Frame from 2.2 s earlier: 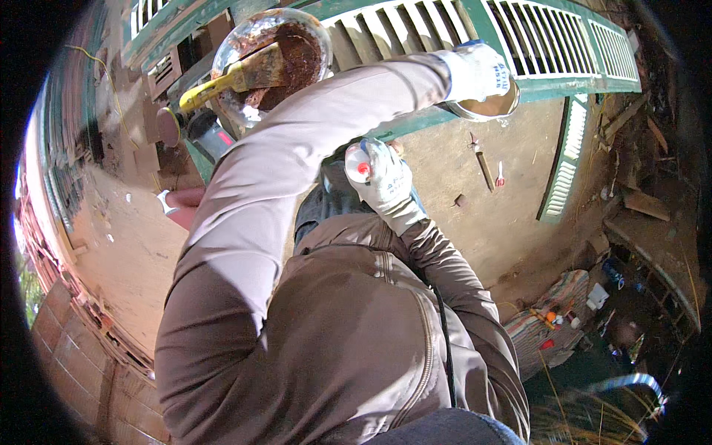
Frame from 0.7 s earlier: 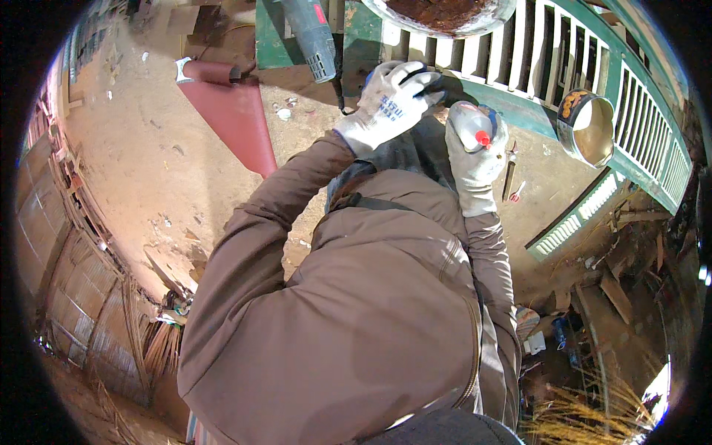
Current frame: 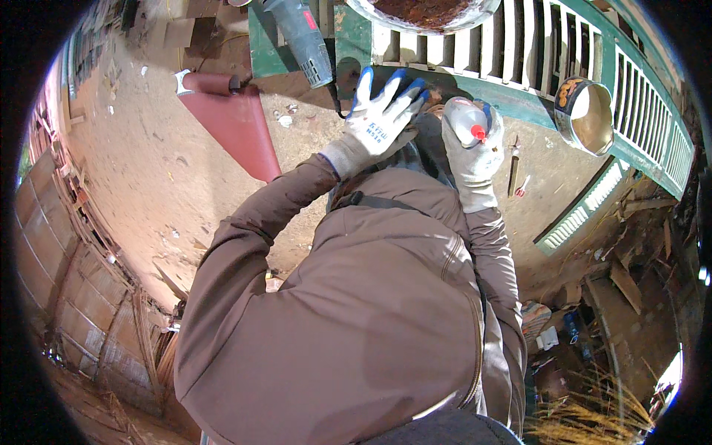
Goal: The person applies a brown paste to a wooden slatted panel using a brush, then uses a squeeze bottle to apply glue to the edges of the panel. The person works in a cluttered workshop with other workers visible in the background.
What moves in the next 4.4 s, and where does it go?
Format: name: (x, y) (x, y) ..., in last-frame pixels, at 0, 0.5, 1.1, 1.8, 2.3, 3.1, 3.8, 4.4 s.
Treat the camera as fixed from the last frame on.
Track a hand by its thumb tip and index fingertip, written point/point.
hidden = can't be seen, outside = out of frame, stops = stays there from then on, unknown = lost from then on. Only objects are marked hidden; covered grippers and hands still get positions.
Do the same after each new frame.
white squeeze glue bottle with red nozzle: (466, 120) (465, 120) (546, 173) (496, 166) (468, 121) (548, 128) (549, 121) (549, 121)
left hand: (404, 122)/(422, 96) (431, 137)/(433, 94) (448, 131)/(459, 97) (417, 148)/(421, 103) (412, 151)/(415, 130) (404, 148)/(424, 110) (410, 143)/(421, 109) (406, 144)/(423, 103)
right hand: (443, 117)/(487, 103) (445, 118)/(483, 104) (525, 155)/(563, 168) (473, 156)/(516, 151) (445, 117)/(490, 103) (521, 117)/(561, 123) (443, 126)/(437, 92) (457, 130)/(455, 96)

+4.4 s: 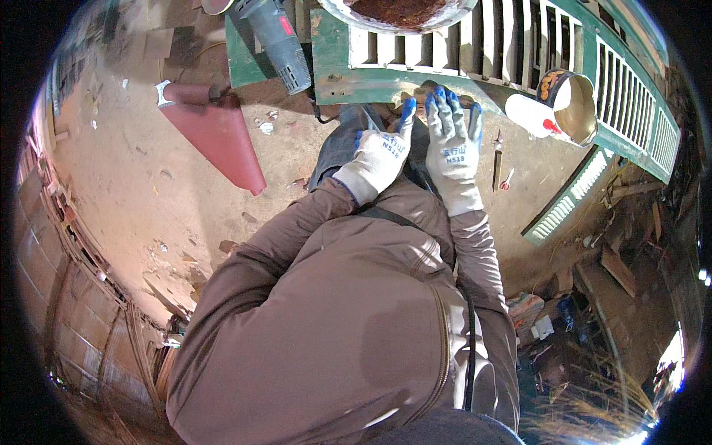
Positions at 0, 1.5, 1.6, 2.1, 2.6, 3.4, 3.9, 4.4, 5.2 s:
white squeeze glue bottle with red nozzle: (532, 116) (532, 116) (532, 116) (532, 116) (532, 116) (469, 152) (460, 148) (471, 152) (489, 157)
left hand: (387, 146)/(403, 104) (385, 145)/(388, 123) (380, 148)/(380, 132) (375, 142)/(381, 110) (387, 138)/(387, 123) (394, 126)/(427, 105) (397, 124)/(422, 108) (405, 128)/(408, 120) (403, 136)/(410, 128)
right hand: (439, 129)/(435, 95) (454, 130)/(454, 97) (452, 130)/(452, 97) (403, 122)/(401, 86) (460, 136)/(513, 139) (452, 154)/(487, 143) (452, 153)/(478, 128) (465, 157)/(491, 133) (479, 160)/(507, 140)

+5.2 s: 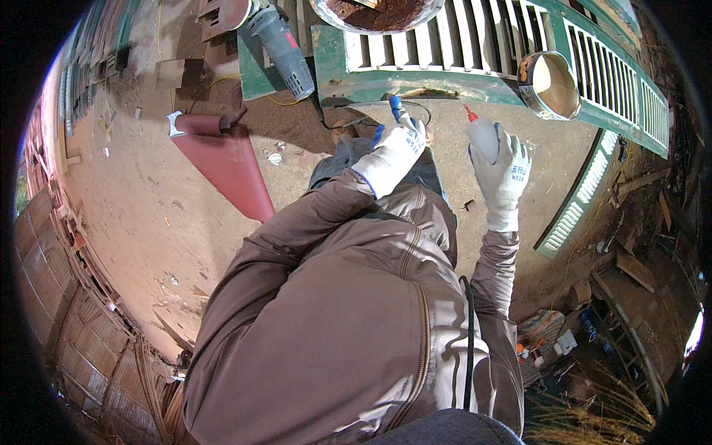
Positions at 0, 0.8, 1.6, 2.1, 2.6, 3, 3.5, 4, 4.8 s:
white squeeze glue bottle with red nozzle: (483, 138) (491, 138) (449, 132) (459, 133) (460, 131) (447, 133) (455, 134) (439, 138) (438, 139)
left hand: (402, 136)/(408, 128) (402, 134)/(408, 127) (398, 142)/(403, 124) (400, 141)/(402, 123) (397, 143)/(401, 122) (395, 141)/(404, 113) (396, 141)/(396, 124) (371, 157)/(358, 138) (335, 145)/(323, 130)
right hand: (476, 148)/(498, 124) (483, 145)/(507, 128) (443, 144)/(463, 116) (453, 144)/(474, 118) (453, 141)/(473, 116) (441, 143)/(462, 120) (458, 136)/(457, 131) (436, 153)/(433, 134) (435, 152)/(437, 135)

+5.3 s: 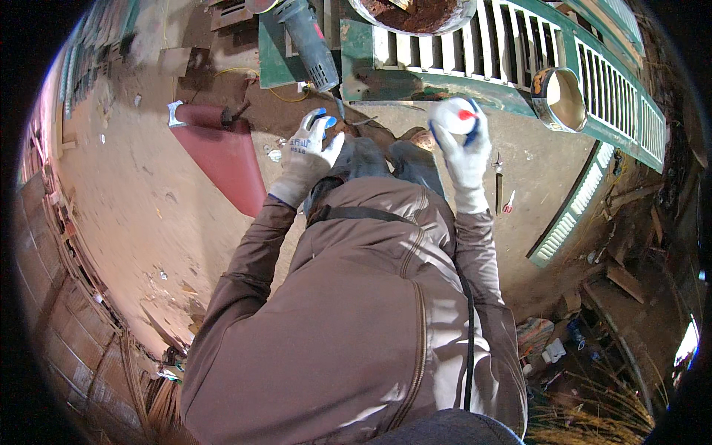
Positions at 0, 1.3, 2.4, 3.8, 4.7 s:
white squeeze glue bottle with red nozzle: (456, 117) (509, 191) (551, 198) (541, 183) (520, 159)
metal bowl of brown paste with yellow putty knife: (413, 11) (413, 11) (539, 26) (522, 19) (522, 19)
left hand: (339, 135)/(330, 120) (364, 30)/(345, 10) (495, 14)/outside (550, 84)/(546, 76) (360, 76)/(355, 63)
right hand: (435, 124)/(463, 102) (500, 185)/(517, 184) (543, 188)/(558, 189) (535, 178)/(550, 174) (511, 159)/(525, 149)

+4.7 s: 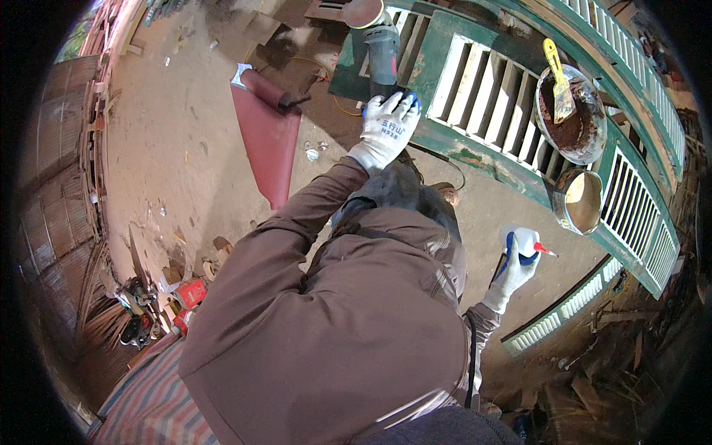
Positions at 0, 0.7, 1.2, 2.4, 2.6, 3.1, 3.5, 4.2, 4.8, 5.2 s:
white squeeze glue bottle with red nozzle: (523, 243) (513, 236) (510, 225) (478, 192) (472, 186) (436, 154) (428, 145) (443, 156) (493, 191) (520, 279)
left hand: (413, 117)/(413, 105) (428, 160)/(422, 117) (436, 172)/(434, 127) (426, 162)/(408, 116) (428, 164)/(411, 121) (398, 173)/(389, 136) (353, 144)/(345, 119) (354, 138)/(344, 114) (486, 140)/(477, 131) (569, 186)/(567, 181)
right hand: (515, 240)/(532, 236) (503, 232)/(523, 226) (498, 223)/(519, 215) (460, 194)/(482, 185) (453, 190)/(477, 181) (424, 162)/(452, 136) (416, 152)/(443, 130) (431, 160)/(461, 144) (478, 196)/(501, 179) (511, 275)/(530, 272)

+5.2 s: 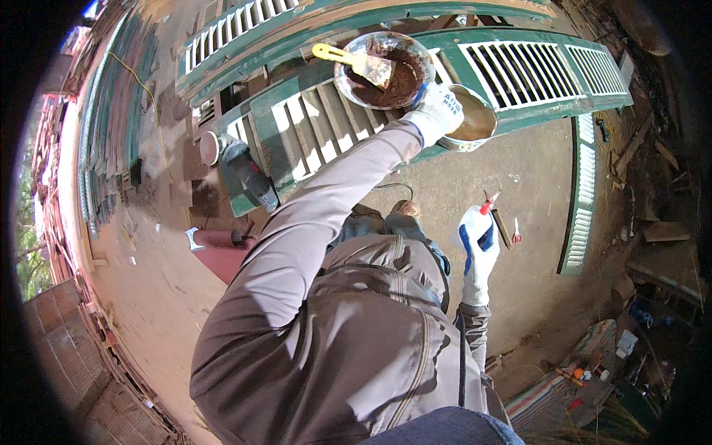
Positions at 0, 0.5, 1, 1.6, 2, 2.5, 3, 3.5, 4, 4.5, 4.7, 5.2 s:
white squeeze glue bottle with red nozzle: (477, 224) (489, 227) (442, 208) (405, 207) (374, 199) (301, 140) (287, 131) (300, 121) (287, 129) (308, 126) (310, 149) (376, 213)
left hand: (445, 117)/(443, 114) (442, 117)/(439, 115) (264, 120)/(262, 122) (299, 129)/(267, 119) (310, 134)/(285, 113) (300, 133)/(271, 119) (262, 202)/(249, 182) (253, 200)/(246, 186) (253, 197)/(243, 182) (248, 191)/(241, 190) (248, 189)/(246, 198) (302, 185)/(301, 160)
right hand: (465, 229)/(483, 210) (484, 225)/(499, 210) (434, 213)/(452, 191) (393, 212)/(413, 188) (360, 210)/(379, 182) (295, 151)/(310, 123) (278, 140)/(294, 115) (290, 128)/(310, 111) (279, 138)/(297, 116) (297, 137)/(312, 111) (298, 159)/(312, 137) (361, 217)/(381, 193)

